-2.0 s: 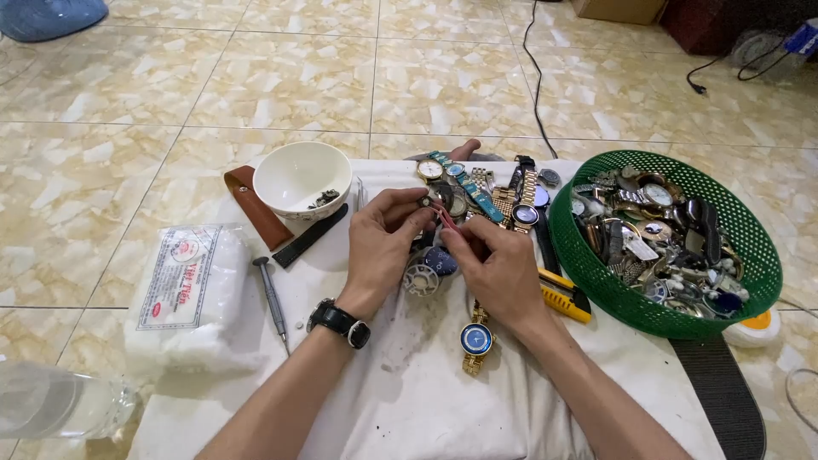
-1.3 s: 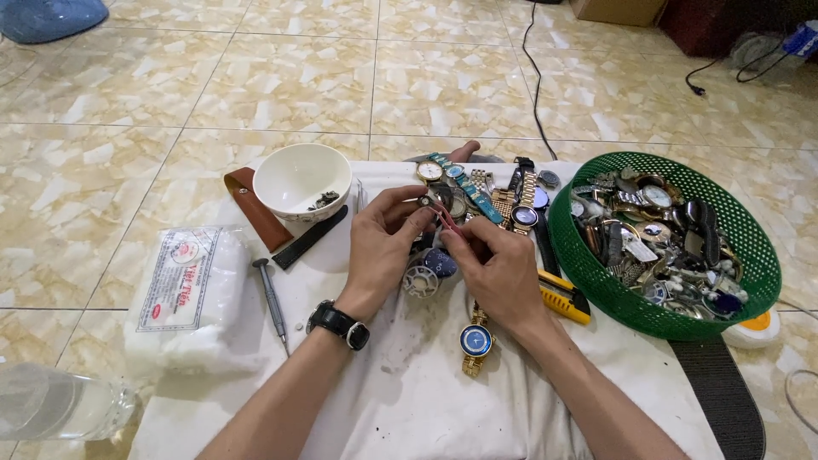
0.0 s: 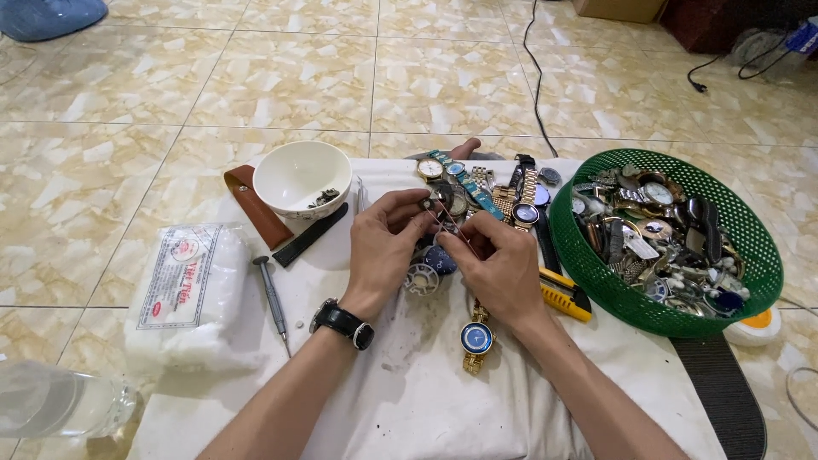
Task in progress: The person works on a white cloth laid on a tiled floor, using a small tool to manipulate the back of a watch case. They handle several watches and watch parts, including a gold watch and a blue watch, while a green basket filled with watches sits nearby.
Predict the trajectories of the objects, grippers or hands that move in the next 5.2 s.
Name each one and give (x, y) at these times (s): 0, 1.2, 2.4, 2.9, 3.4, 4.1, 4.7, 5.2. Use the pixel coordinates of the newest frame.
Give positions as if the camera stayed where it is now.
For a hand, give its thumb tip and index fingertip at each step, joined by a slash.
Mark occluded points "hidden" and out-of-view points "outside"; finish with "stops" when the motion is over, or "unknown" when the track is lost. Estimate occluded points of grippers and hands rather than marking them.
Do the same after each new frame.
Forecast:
pink tweezers: (451, 227) (452, 231) (461, 259) (457, 245) (454, 215) (451, 214) hidden hidden
small watch movement: (427, 204) (427, 206) (421, 197) (418, 196) (423, 197) (409, 197) (410, 190) (393, 185)
black-strap watch case: hidden hidden (429, 223) (415, 248) (419, 248) (424, 225) (422, 218) (413, 217)
left hand: (434, 217)/(430, 193) (432, 217)/(427, 198) (419, 198)/(416, 191) (408, 193)/(417, 194) (431, 206)/(419, 188) (407, 208)/(407, 189) (427, 229)/(404, 183) (408, 230)/(386, 176)
right hand: (444, 238)/(457, 246) (442, 240)/(458, 252) (443, 262)/(464, 267) (451, 250)/(461, 255) (446, 225)/(452, 229) (458, 224)/(470, 243) (448, 214)/(465, 232) (442, 215)/(454, 221)

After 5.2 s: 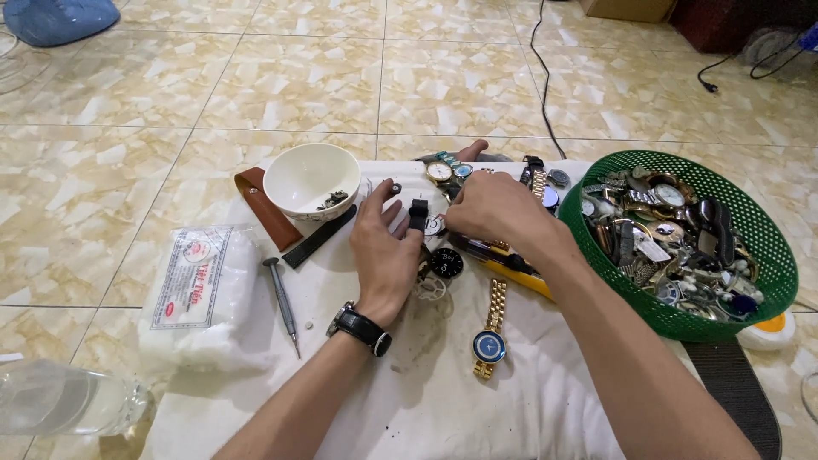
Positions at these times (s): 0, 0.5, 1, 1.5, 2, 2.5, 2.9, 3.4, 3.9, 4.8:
pink tweezers: hidden (463, 214) (511, 233) (506, 230) (458, 193) (465, 192) (454, 197) (455, 200) (456, 202) (477, 205)
white CK watch dial with grey back: (435, 225) (437, 216) (447, 211) (437, 205) (422, 188) (422, 186) (422, 187) (420, 185) (422, 187) (445, 175)
black-strap watch case: (418, 224) (418, 222) (426, 245) (426, 245) (426, 245) (426, 245) (426, 245) (426, 245) (426, 245) hidden
left hand: (412, 234)/(389, 180) (420, 233)/(399, 177) (435, 230)/(429, 200) (432, 215)/(433, 200) (419, 197)/(409, 191) (416, 194)/(409, 192) (419, 195)/(408, 192) (419, 194)/(408, 192) (419, 194)/(408, 191) (452, 235)/(445, 221)
right hand: (446, 218)/(458, 224) (469, 220)/(471, 232) (494, 217)/(494, 233) (490, 214)/(487, 234) (458, 212)/(456, 186) (465, 204)/(466, 195) (457, 211)/(459, 201) (458, 216)/(459, 202) (460, 214)/(459, 203) (471, 206)/(472, 199)

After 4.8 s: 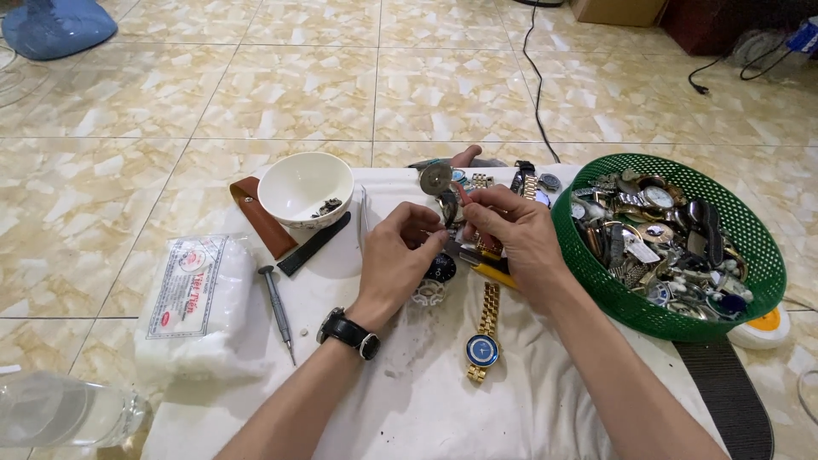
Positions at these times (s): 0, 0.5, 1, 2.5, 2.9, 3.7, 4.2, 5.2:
pink tweezers: (469, 207) (473, 204) (470, 204) (450, 213) (450, 210) (468, 217) stops
white CK watch dial with grey back: (436, 178) (442, 174) (440, 176) (413, 202) (410, 197) (412, 201) (416, 210) (414, 211)
left hand: (445, 237)/(439, 223) (442, 236)/(439, 224) (441, 233)/(439, 223) (443, 206)/(432, 203) (418, 193)/(432, 209) (405, 191)/(436, 213) (415, 202)/(435, 211) (419, 204)/(434, 216)
right hand: (463, 208)/(464, 201) (471, 209)/(469, 197) (468, 210)/(469, 197) (452, 223)/(455, 203) (453, 223)/(453, 206) (462, 214)/(461, 202) stops

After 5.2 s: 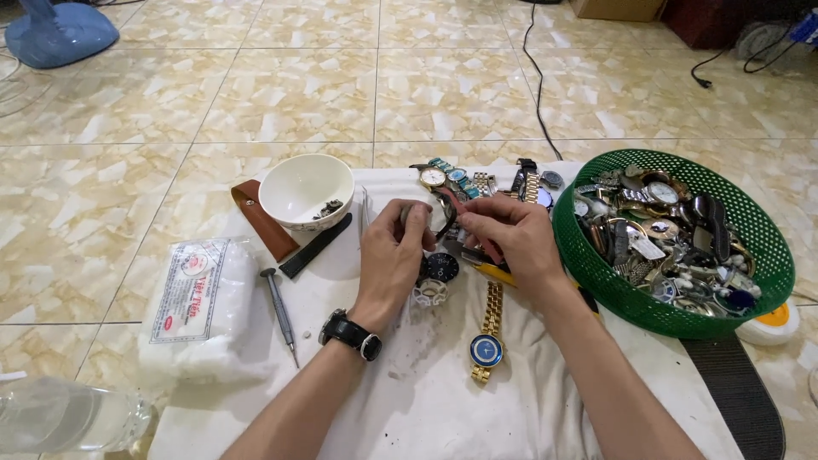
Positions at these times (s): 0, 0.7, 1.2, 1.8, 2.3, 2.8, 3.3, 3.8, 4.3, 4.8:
pink tweezers: (469, 221) (480, 201) stops
white CK watch dial with grey back: (414, 215) (398, 221) (394, 221) hidden hidden hidden hidden hidden hidden hidden
black-strap watch case: hidden hidden (418, 249) (418, 249) (418, 249) (421, 256) (422, 254) (414, 245) (403, 220) (403, 220)
left hand: (418, 207)/(434, 219) (417, 214)/(425, 207) (410, 212)/(421, 206) (390, 197)/(425, 200) (425, 263)/(446, 237) (431, 265)/(441, 243) (442, 265)/(440, 222) (443, 246)/(427, 238) (435, 218)/(430, 227) (431, 235)/(430, 247)
right hand: (464, 219)/(462, 208) (478, 203)/(480, 195) stops

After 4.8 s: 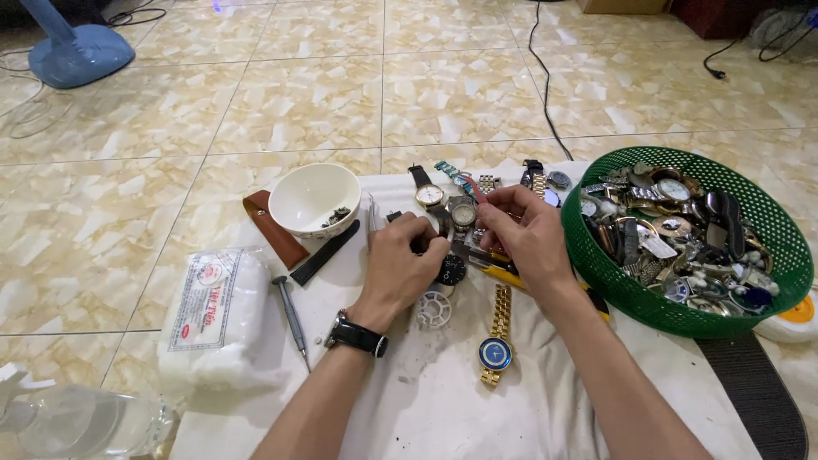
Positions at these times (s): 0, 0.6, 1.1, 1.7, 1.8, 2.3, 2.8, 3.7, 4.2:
left hand: (438, 241)/(436, 252) (457, 263)/(452, 231) (476, 285)/(468, 270) (478, 281)/(477, 264) (479, 279)/(476, 261) (471, 272)/(472, 262) (455, 285)/(471, 265) (459, 295)/(471, 273) (460, 294)/(473, 273)

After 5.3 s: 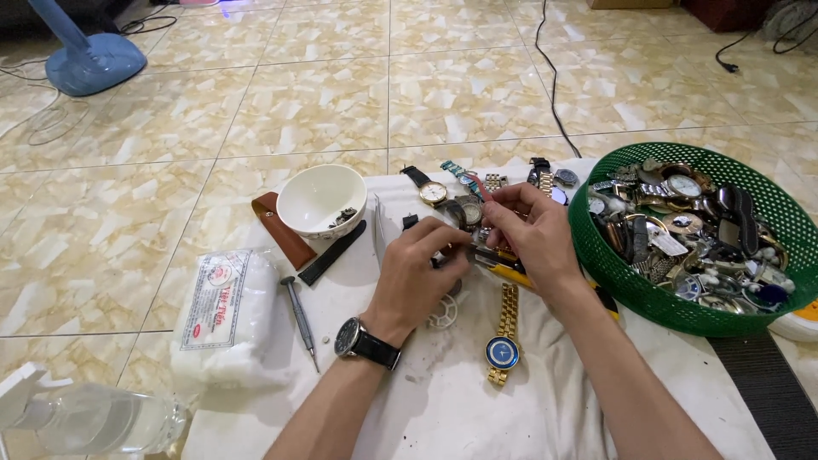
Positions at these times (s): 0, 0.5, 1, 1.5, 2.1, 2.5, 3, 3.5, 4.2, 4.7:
white plastic spoked ring: (441, 312) (441, 312) (441, 312) (441, 312) (441, 312) (441, 312) (450, 304) (457, 297) (457, 301) hidden
round metal disc: hidden (444, 236) (459, 252) (496, 283) (513, 303) stops
left hand: (461, 250)/(474, 238) (433, 213)/(445, 209) (446, 233)/(459, 226) (476, 258)/(462, 235) (453, 240)/(460, 222) (458, 260)/(476, 235) (456, 281)/(477, 272) (443, 270)/(475, 270) (456, 267)/(472, 266) (487, 286)/(483, 279)

